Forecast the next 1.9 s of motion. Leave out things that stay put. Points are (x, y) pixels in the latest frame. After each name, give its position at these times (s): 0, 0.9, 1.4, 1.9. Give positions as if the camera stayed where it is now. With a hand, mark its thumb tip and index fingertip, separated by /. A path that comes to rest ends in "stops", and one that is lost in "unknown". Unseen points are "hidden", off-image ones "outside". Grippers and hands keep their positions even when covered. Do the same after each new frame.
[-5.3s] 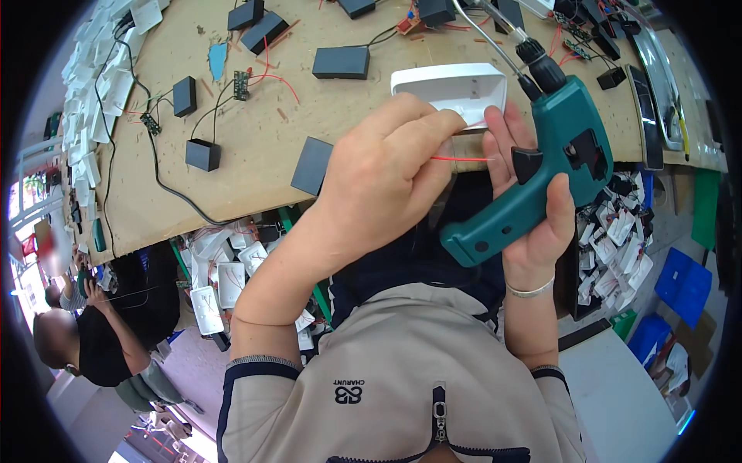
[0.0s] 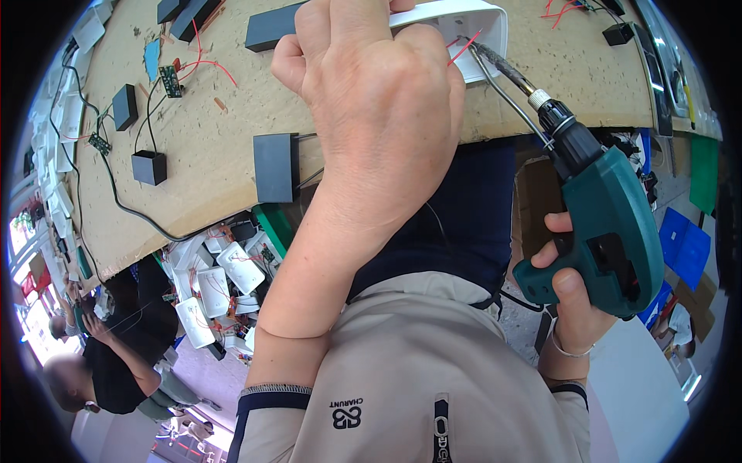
green soldering gun: (603, 220) (616, 254) (632, 258) (634, 257)
right hand: (565, 270)/(586, 197) (578, 310)/(597, 231) (589, 322)/(616, 239) (591, 318)/(616, 237)

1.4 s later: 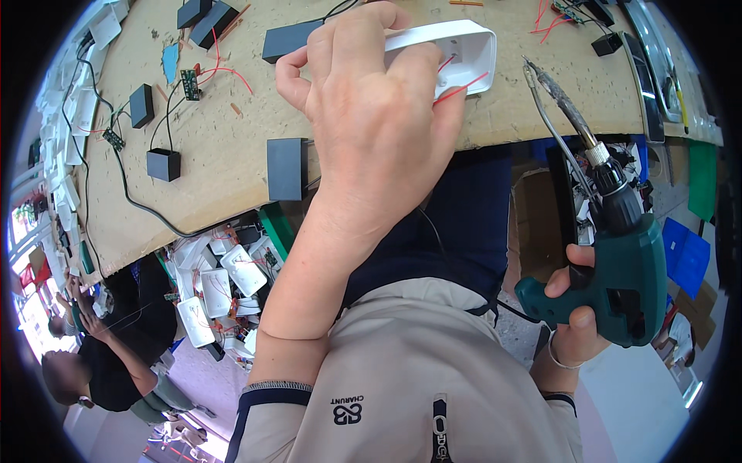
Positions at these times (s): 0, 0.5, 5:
green soldering gun: (620, 255) (622, 253) (593, 205)
left hand: (461, 64)/(455, 55) (448, 97)/(450, 84) unknown
right hand: (579, 316)/(605, 239) (581, 311)/(605, 237) (554, 252)/(573, 189)

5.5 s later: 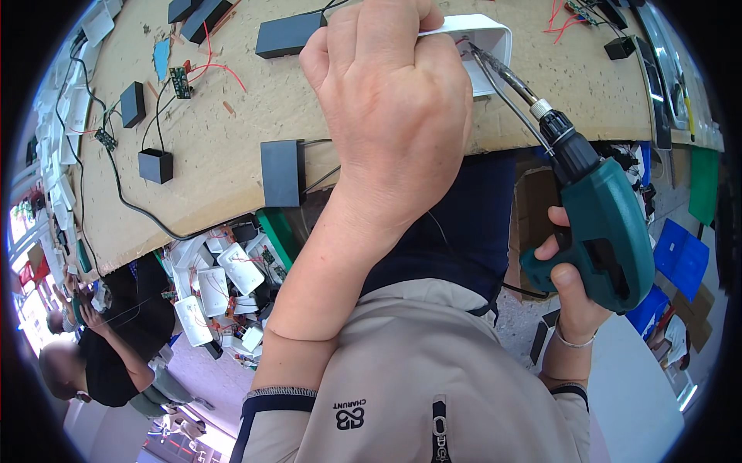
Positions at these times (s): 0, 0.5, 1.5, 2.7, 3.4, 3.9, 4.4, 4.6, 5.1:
green soldering gun: (599, 222) (618, 245) (648, 251) (624, 188) (638, 82) (621, 91) (631, 95) (627, 85) (632, 91)
white plastic housing: hidden (476, 49) (163, 296) hidden hidden hidden hidden hidden hidden
black module with circuit board and red wires: hidden (295, 167) (193, 339) hidden hidden hidden hidden hidden hidden
right hand: (559, 268)/(581, 196) (575, 295)/(593, 218) (619, 279)/(620, 215) (606, 234)/(597, 161) (647, 110)/(592, 41) (630, 125)/(583, 92) (642, 140)/(594, 89) (642, 136)/(594, 86) (638, 130)/(594, 76)

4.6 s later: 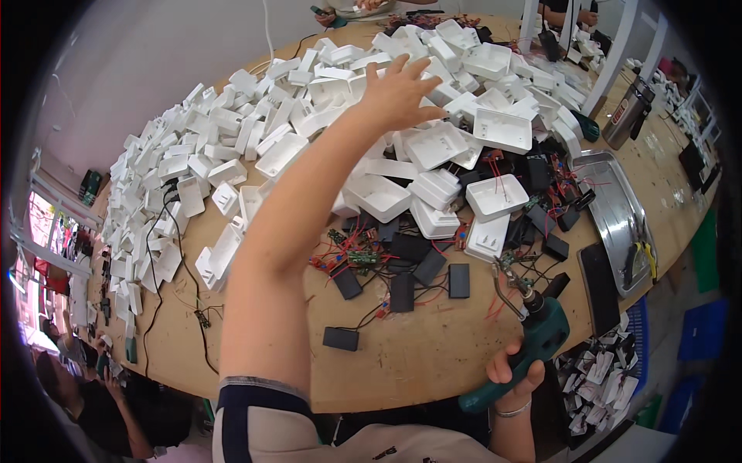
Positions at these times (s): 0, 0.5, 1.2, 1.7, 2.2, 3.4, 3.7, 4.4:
green soldering gun: (540, 333) (542, 337) (555, 345) (551, 382) (538, 388) (538, 391) (534, 395) (530, 401)
white plastic housing: hidden (372, 134) (427, 345) (422, 352) stops
black module with circuit board and red wires: (249, 361) (249, 361) (249, 361) (249, 361) (249, 361) (237, 369) (258, 378) (325, 400)
left hand: (436, 112)/(436, 79) (364, 160)/(365, 120) (412, 338)/(408, 330) (419, 354)/(415, 332) (295, 330)/(298, 323) (292, 360)/(297, 351) (291, 360)/(293, 350) (410, 389)/(409, 387)
right hand: (545, 366)/(513, 345) (543, 362)/(513, 339) (552, 373)/(535, 323) (541, 414)/(535, 358) (532, 417)/(521, 367) (536, 419)/(514, 389) (532, 420)/(510, 389) (525, 430)/(509, 393)

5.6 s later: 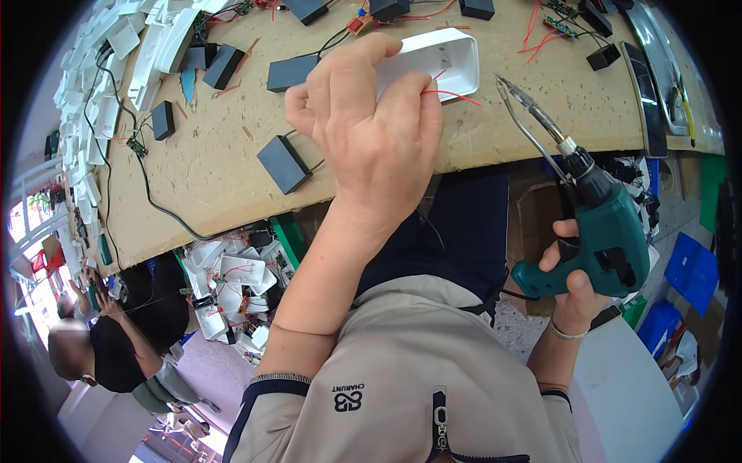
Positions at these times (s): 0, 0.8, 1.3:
green soldering gun: (605, 231) (592, 208) (592, 194)
right hand: (578, 274)/(592, 206) (558, 251)/(572, 186) (561, 234)/(571, 174)

